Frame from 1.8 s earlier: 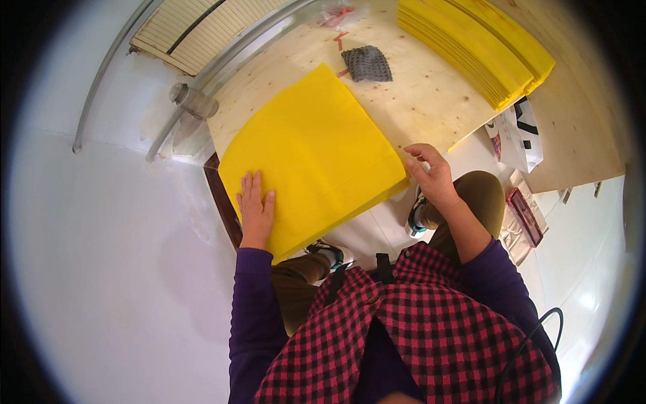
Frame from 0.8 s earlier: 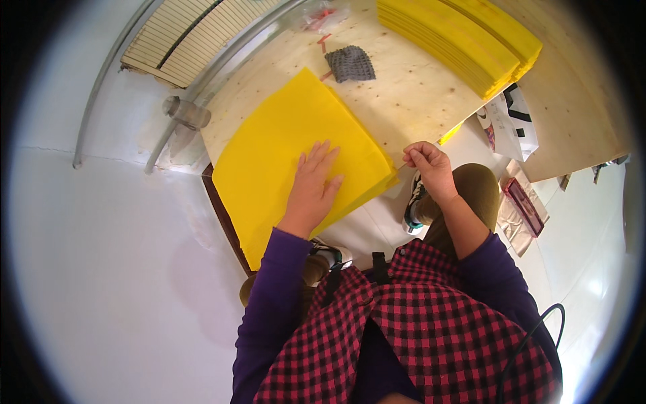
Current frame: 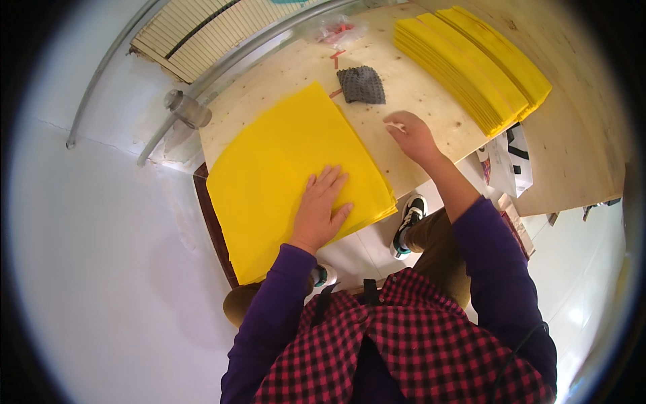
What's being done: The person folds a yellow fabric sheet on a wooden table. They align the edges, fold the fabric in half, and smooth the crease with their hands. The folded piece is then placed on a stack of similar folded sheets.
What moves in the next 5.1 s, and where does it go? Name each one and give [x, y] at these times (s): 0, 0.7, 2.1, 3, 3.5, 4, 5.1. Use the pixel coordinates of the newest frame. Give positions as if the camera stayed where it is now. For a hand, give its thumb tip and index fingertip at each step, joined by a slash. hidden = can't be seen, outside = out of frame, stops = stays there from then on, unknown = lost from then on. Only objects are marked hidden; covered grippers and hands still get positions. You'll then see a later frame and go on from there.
gray textured cloth: [361, 85] [414, 117] [393, 133] stops
right hand: [387, 129]/[387, 118] [430, 79]/[426, 83] [379, 191]/[371, 169] [378, 183]/[366, 155] [366, 171]/[359, 163] [402, 134]/[405, 128] [371, 174]/[371, 170]

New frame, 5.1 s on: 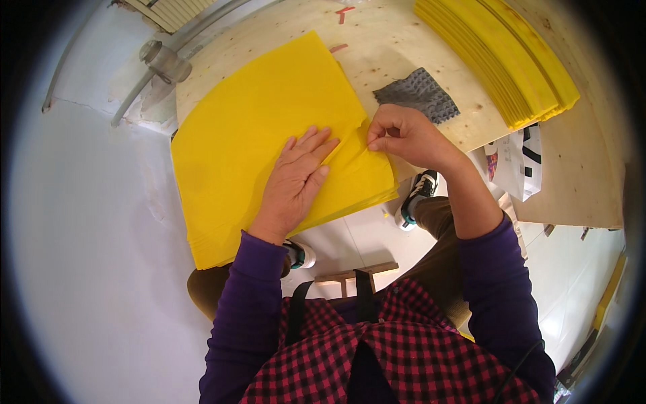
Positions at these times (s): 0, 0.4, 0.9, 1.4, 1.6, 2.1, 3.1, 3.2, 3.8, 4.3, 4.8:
right hand: [373, 146]/[375, 141] [370, 136]/[373, 128] [380, 155]/[378, 148] [378, 145]/[378, 140] [375, 145]/[376, 139] [371, 141]/[376, 136] [411, 105]/[418, 106] [412, 104]/[417, 105] [378, 151]/[379, 145] [371, 136]/[372, 130] [376, 158]/[376, 150]

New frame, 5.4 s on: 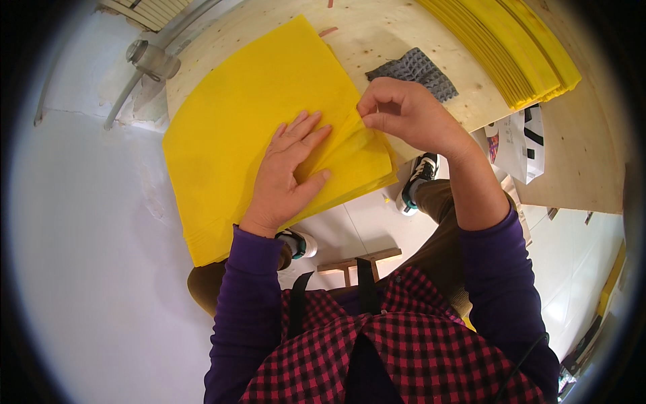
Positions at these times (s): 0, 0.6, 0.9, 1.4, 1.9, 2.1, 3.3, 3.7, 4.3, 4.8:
left hand: [326, 175]/[329, 129] [318, 164]/[324, 130] [319, 167]/[326, 130] [323, 172]/[326, 128] [312, 167]/[323, 130] [310, 164]/[320, 134] [312, 163]/[320, 134] [315, 166]/[323, 134] [315, 164]/[317, 137] [311, 160]/[314, 133]
right hand: [368, 124]/[368, 115] [378, 147]/[376, 137] [375, 139]/[376, 128] [365, 127]/[370, 117] [382, 149]/[374, 130] [390, 158]/[380, 137] [366, 133]/[366, 128] [360, 134]/[365, 129] [368, 136]/[358, 103] [375, 139]/[372, 109]

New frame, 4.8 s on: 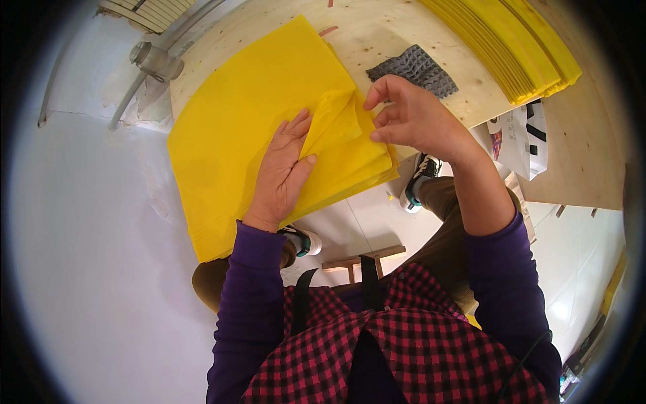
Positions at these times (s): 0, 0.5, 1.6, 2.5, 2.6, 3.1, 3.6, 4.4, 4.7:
right hand: [375, 134]/[371, 105] [378, 145]/[369, 119] [363, 129]/[358, 125] [396, 77]/[395, 69] [406, 83]/[409, 76] [404, 80]/[407, 82] [379, 146]/[377, 138] stops

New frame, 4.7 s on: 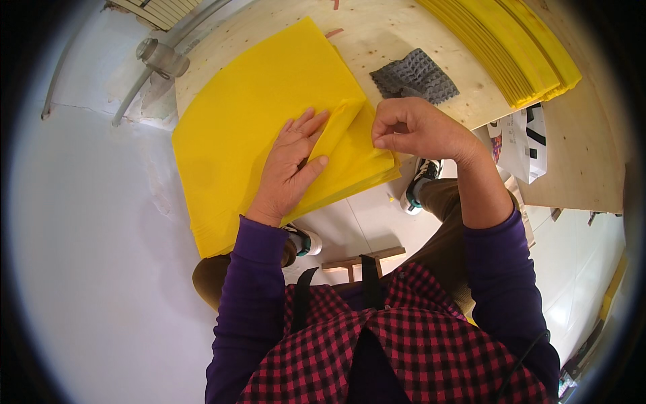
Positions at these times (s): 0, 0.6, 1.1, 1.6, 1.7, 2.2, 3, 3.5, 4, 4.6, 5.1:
left hand: [327, 160]/[329, 128] [327, 161]/[329, 129] [327, 159]/[328, 128] [326, 159]/[329, 129] [327, 160]/[329, 130] [333, 175]/[330, 132] [323, 168]/[333, 132] [323, 166]/[330, 132] unknown
right hand: [380, 145]/[381, 140] [372, 130]/[373, 124] [365, 139]/[357, 131] [362, 135]/[362, 133] [360, 134]/[360, 132] [348, 124]/[347, 121] [409, 91]/[415, 89] [386, 155]/[379, 140] [380, 140]/[385, 135] [375, 134]/[378, 129] [373, 137]/[379, 137]

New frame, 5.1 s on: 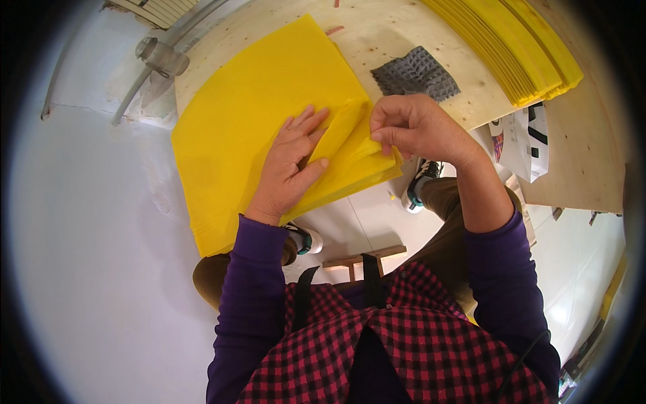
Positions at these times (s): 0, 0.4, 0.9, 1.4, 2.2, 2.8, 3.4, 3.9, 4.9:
bunch of yellow fabric sheets: [282, 128] [278, 130] [277, 130] [280, 129] [279, 129] [281, 130] [277, 130] [254, 137] [249, 139]
left hand: [325, 163]/[329, 130] [325, 164]/[331, 132] [335, 174]/[334, 132] [327, 163]/[333, 133] [326, 162]/[332, 135] [340, 180]/[338, 134] [330, 172]/[333, 119] [338, 172]/[332, 104] [209, 225]/[196, 203]
right hand: [374, 136]/[381, 136] [371, 133]/[377, 133] [357, 118]/[357, 120] [408, 95]/[413, 87] [384, 149]/[381, 140] [365, 131]/[368, 121] [373, 140]/[342, 90] [363, 144]/[338, 88] [368, 116]/[357, 110]

